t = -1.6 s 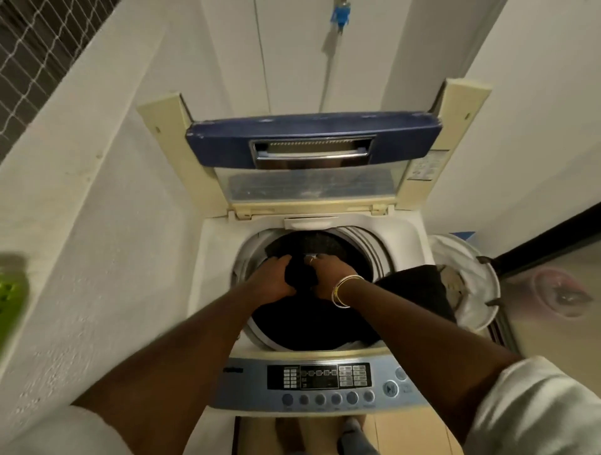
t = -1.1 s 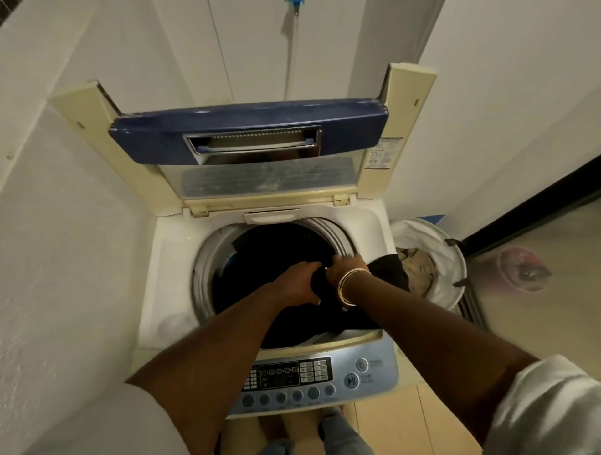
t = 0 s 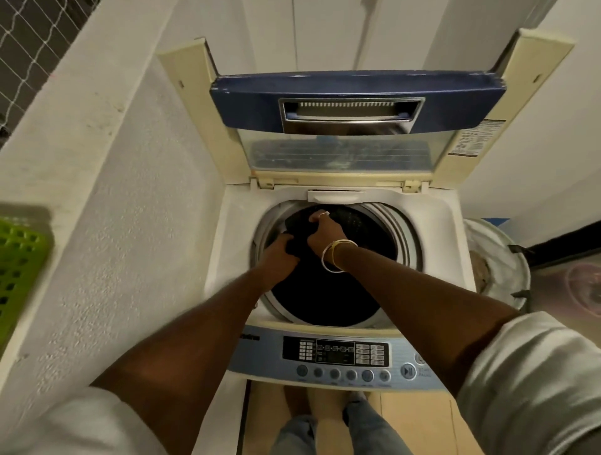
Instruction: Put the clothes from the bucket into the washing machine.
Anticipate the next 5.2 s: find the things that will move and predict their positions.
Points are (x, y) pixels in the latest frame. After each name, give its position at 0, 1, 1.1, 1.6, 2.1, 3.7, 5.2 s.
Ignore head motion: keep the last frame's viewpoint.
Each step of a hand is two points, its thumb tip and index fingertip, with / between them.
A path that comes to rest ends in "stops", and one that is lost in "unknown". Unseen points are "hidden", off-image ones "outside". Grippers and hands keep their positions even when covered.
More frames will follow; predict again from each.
black garment: (319, 272) (306, 243) stops
plain tan cloth: (480, 272) (480, 272) (480, 272) (480, 272) (480, 272) (455, 268) outside
left hand: (296, 256)/(299, 242) (495, 228)/(494, 223) (522, 233)/(520, 226) (560, 244)/(551, 238) (521, 255)/(503, 249) (450, 270)/(439, 264) outside
right hand: (314, 237)/(314, 221) (500, 234)/(507, 228) (528, 242)/(533, 235) (562, 250)/(563, 240) (531, 252)/(525, 251) (472, 268)/(470, 266) outside

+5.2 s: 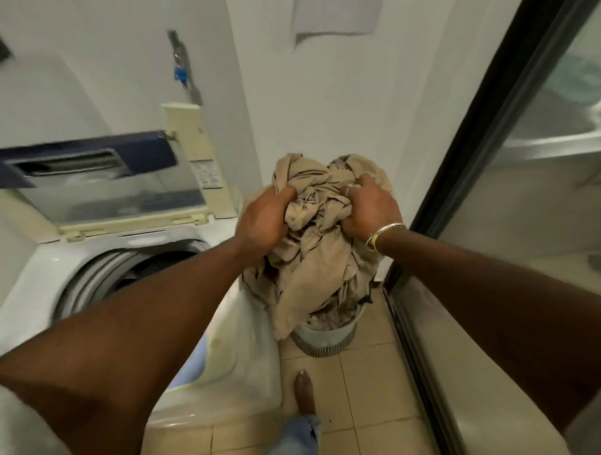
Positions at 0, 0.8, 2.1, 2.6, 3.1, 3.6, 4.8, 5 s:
plain tan cloth: (317, 239) (56, 233) (167, 311) (166, 310) (165, 309) (156, 298) stops
left hand: (283, 221)/(290, 203) outside (132, 317)/(134, 293) unknown
right hand: (342, 216)/(338, 191) (37, 170)/(30, 130) (154, 313)/(171, 277) unknown

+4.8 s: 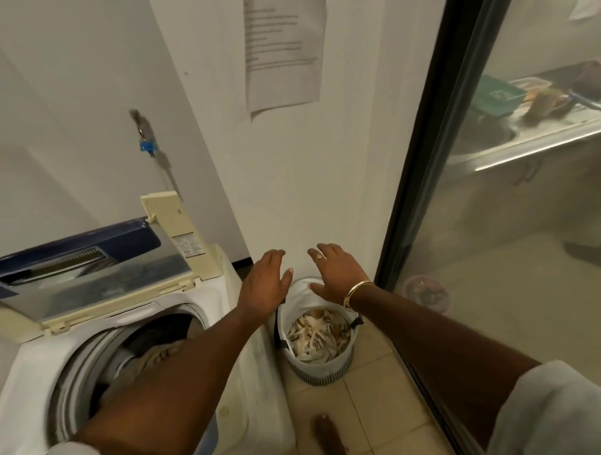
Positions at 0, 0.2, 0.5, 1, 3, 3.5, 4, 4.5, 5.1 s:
cream and orange patterned cloth: (318, 335) (318, 335) (318, 335) (318, 335) (321, 341) (317, 318) (310, 283) (319, 249) (251, 269)
left hand: (292, 267)/(283, 250) (300, 270)/(293, 259) (303, 281)/(298, 273) (307, 326)/(302, 314) (311, 341)/(309, 334) (305, 313)/(305, 305) (297, 282)/(292, 269) (300, 252)/(295, 233) (211, 265)/(210, 237)
right hand: (310, 283)/(311, 248) (314, 285)/(313, 254) (315, 290)/(313, 268) (317, 327)/(314, 312) (323, 327)/(324, 329) (320, 304)/(320, 304) (318, 269)/(314, 264) (334, 236)/(326, 221) (271, 238)/(258, 217)

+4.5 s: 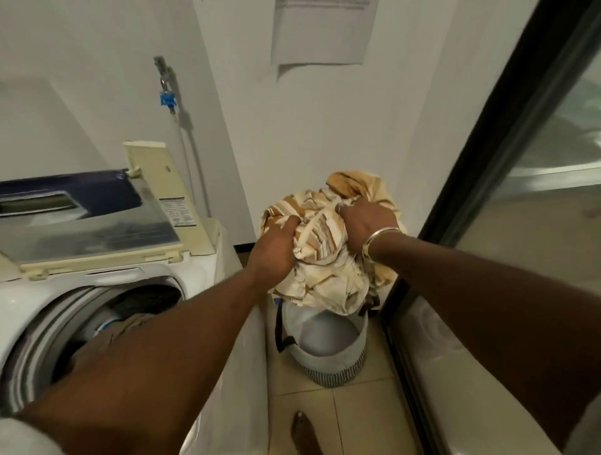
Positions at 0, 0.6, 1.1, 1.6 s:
cream and orange patterned cloth: (327, 246) (225, 250) outside outside
left hand: (302, 246)/(301, 222) (167, 237)/(173, 200) outside outside
right hand: (347, 234)/(341, 214) (252, 217)/(242, 185) outside (23, 295)/(13, 253)

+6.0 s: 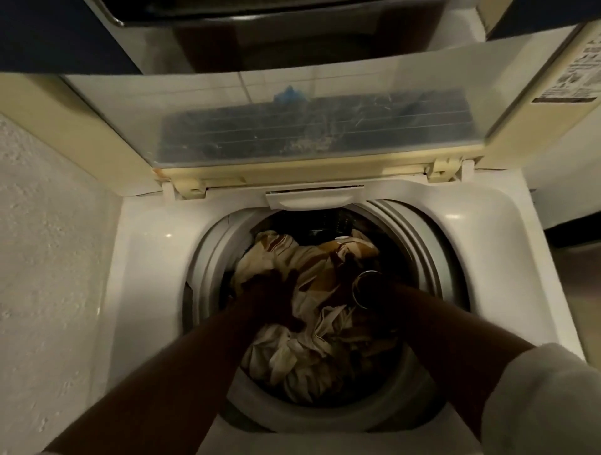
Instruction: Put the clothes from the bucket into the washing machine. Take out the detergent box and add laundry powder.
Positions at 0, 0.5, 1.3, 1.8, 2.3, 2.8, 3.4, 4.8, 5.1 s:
white detergent drawer: (316, 197) (316, 197) (316, 197) (308, 198) (305, 200) (312, 210) (315, 212) (226, 233) (44, 243)

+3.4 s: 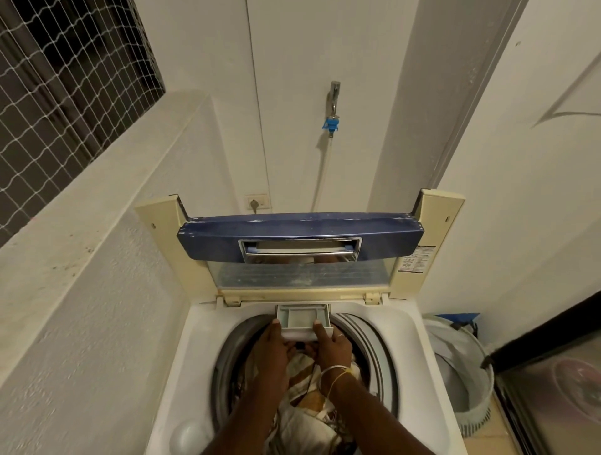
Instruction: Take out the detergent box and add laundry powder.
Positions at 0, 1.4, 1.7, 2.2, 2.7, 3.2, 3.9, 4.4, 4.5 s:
white detergent drawer: (303, 320) (259, 325) (210, 321) (49, 289) (23, 284) outside outside outside outside
left hand: (278, 322)/(288, 325) (223, 358)/(229, 352) (156, 405)/(160, 372) (0, 404)/outside (11, 351)/outside (0, 356)/outside unknown
right hand: (314, 324)/(315, 330) (276, 349)/(288, 333) (231, 341)/(241, 326) (78, 274)/(75, 280) (30, 264)/(37, 259) (21, 244)/(31, 231) outside outside outside

